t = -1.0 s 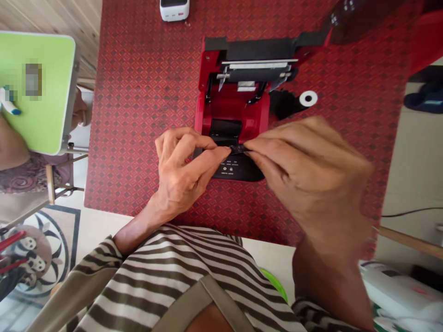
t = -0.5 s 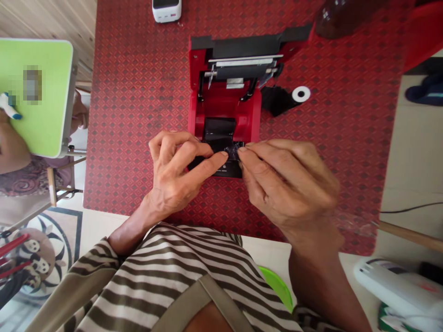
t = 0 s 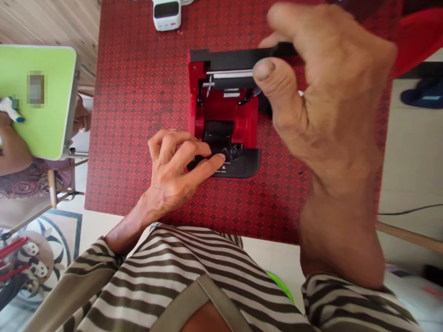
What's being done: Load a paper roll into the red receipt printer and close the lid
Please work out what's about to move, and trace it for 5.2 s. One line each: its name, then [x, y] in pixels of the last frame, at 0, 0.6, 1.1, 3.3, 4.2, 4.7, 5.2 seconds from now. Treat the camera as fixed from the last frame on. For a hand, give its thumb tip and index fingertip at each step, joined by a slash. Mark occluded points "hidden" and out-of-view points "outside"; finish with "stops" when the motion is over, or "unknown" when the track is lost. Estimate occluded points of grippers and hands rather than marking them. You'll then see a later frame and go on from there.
red receipt printer with black hinged lid: [226, 113] [226, 125] [227, 127] [226, 131] [226, 130] [226, 131] [224, 116]
left hand: [205, 156]/[223, 158] [206, 159]/[227, 158] [199, 141]/[190, 110] [152, 133]/[169, 121] [193, 152]/[182, 125] [194, 150]/[185, 126] [191, 154]/[182, 125]
right hand: [263, 67]/[250, 21] [245, 152]/[223, 140] [243, 159]/[224, 138] [274, 158]/[246, 143] [267, 152]/[241, 155] [265, 154]/[248, 165] [268, 145]/[257, 140]

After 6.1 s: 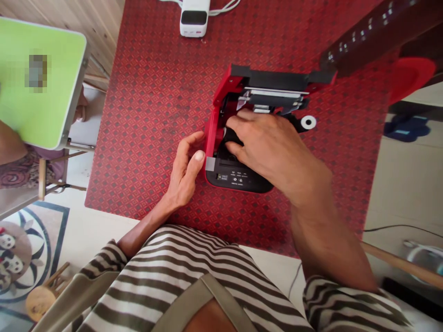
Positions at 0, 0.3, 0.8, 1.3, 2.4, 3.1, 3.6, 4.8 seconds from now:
black paper roll with white ends: [231, 136] [235, 137] [323, 152] [300, 159] stops
black paper roll with white ends: [304, 124] [304, 124] [304, 124] [304, 124] hidden [241, 144] [235, 140] [236, 141]
left hand: [198, 151]/[204, 136] [196, 151]/[206, 136] [196, 149]/[205, 136] [195, 149]/[204, 135] [235, 195]/[231, 129] [230, 188]/[238, 165] [216, 163]/[239, 161] [226, 153]/[235, 151]
right hand: [222, 137]/[223, 137] [229, 139]/[225, 138] [304, 150]/[313, 146] [278, 169]/[294, 149] unknown

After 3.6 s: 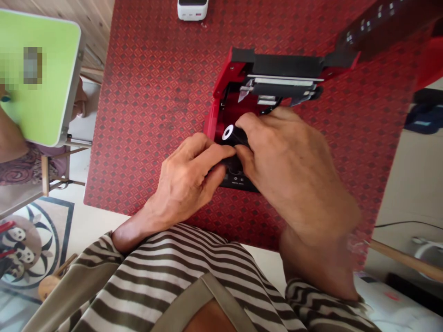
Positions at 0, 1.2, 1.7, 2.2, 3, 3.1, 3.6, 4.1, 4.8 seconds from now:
red receipt printer with black hinged lid: [251, 111] [251, 111] [251, 111] [251, 111] [250, 135] [249, 136] [246, 135] [246, 135] [247, 138]
left hand: [214, 161]/[239, 159] [226, 150]/[236, 148] [234, 160]/[242, 159] [230, 169]/[238, 171] [224, 169]/[235, 170] [223, 170]/[235, 170] [214, 139]/[202, 105] [211, 144]/[204, 111] [203, 157]/[206, 126]
right hand: [242, 138]/[230, 143] [258, 140]/[221, 139] [255, 162]/[240, 162] unknown

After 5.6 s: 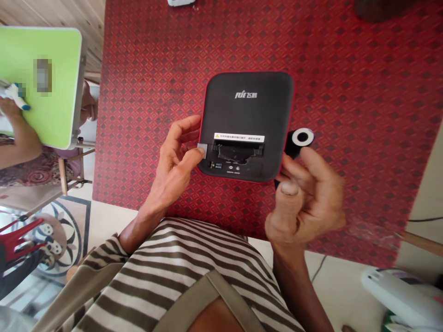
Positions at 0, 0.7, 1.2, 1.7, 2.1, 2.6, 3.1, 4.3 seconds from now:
red receipt printer with black hinged lid: [245, 125] [244, 115] [245, 101] stops
black paper roll with white ends: hidden [233, 128] [228, 125] [229, 119] [232, 123] [401, 63] [309, 97] [306, 95]
left hand: [208, 145]/[206, 122] [204, 144]/[199, 122] [186, 137]/[190, 116] [188, 135]/[197, 121] [190, 135]/[200, 124] [192, 135]/[201, 125] [193, 132]/[201, 126] [198, 169]/[204, 118]
right hand: [274, 183]/[309, 146] [282, 179]/[305, 146] [232, 125]/[222, 126] [225, 120]/[223, 126] [230, 126]/[223, 127] [363, 70]/[385, 58] [287, 104]/[304, 91] unknown

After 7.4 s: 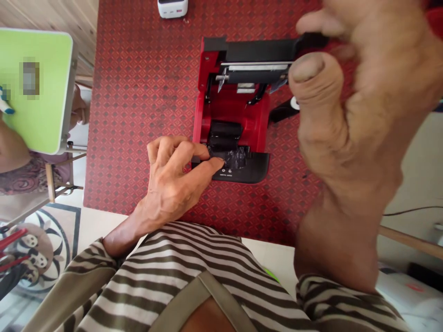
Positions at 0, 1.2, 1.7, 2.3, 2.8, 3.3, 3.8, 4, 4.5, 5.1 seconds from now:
red receipt printer with black hinged lid: [237, 113] [235, 130] [234, 130] [234, 131] [234, 130] [234, 121] [234, 110] stops
black paper roll with white ends: [226, 133] hidden hidden hidden hidden [224, 133] [224, 133] [223, 128] [224, 129] [352, 123]
left hand: [208, 159]/[223, 162] [207, 142]/[194, 105] [201, 138]/[189, 107] [196, 158]/[193, 130] [194, 153]/[193, 128] [194, 153]/[192, 129] [193, 157]/[189, 122] [206, 166]/[191, 121] [210, 171]/[195, 122] [208, 174]/[193, 121]
right hand: [302, 57]/[282, 19] [254, 166]/[237, 152] [249, 170]/[233, 152] [266, 180]/[280, 153] [257, 182]/[263, 156] [256, 186]/[260, 157] [234, 133]/[217, 129] [223, 129]/[217, 132] [222, 130]/[212, 130] [312, 132]/[328, 105]

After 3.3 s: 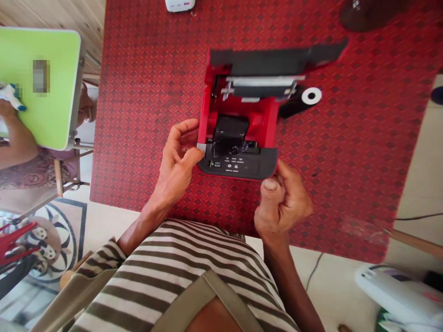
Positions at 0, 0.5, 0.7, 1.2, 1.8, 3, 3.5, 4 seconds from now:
red receipt printer with black hinged lid: [241, 115] [241, 104] stops
black paper roll with white ends: [232, 129] [232, 129] [229, 124] [230, 125] [370, 113] [284, 146] stops
black paper roll with white ends: [303, 101] [303, 101] [303, 101] [303, 101] [303, 101] [303, 101] [416, 80] [327, 114]
left hand: [199, 149]/[198, 125] [198, 152]/[194, 117] [211, 161]/[197, 116] [215, 166]/[201, 117] [213, 169]/[199, 116] [210, 170]/[198, 116] [209, 170]/[198, 116] [233, 197]/[229, 133]
right hand: [263, 183]/[267, 153] [240, 128]/[223, 123] [229, 125]/[223, 128] [228, 126]/[218, 126] [325, 124]/[344, 95] [293, 115]/[311, 91] [345, 101]/[371, 83] [288, 138]/[299, 114]

